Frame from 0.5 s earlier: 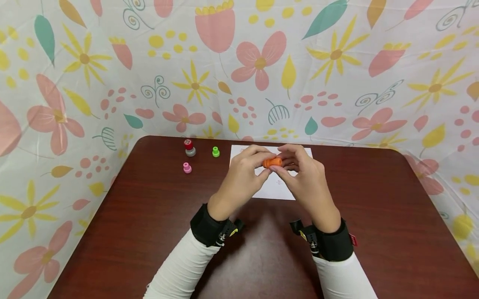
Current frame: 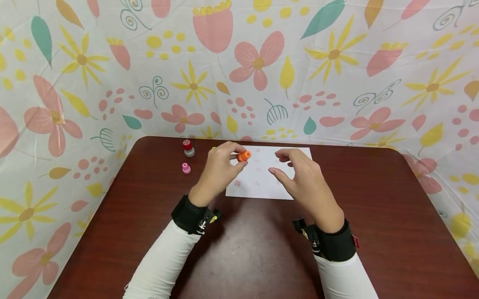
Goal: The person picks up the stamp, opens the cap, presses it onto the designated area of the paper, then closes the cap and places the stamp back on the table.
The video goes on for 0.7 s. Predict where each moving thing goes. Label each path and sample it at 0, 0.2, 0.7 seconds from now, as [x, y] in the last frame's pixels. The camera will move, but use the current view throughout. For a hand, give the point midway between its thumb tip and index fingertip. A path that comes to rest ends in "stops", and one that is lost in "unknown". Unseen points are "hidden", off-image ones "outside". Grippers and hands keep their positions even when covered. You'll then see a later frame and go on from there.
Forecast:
orange stamp: [244, 156] [232, 157] [215, 163]
left hand: [254, 158] [241, 160] [225, 163]

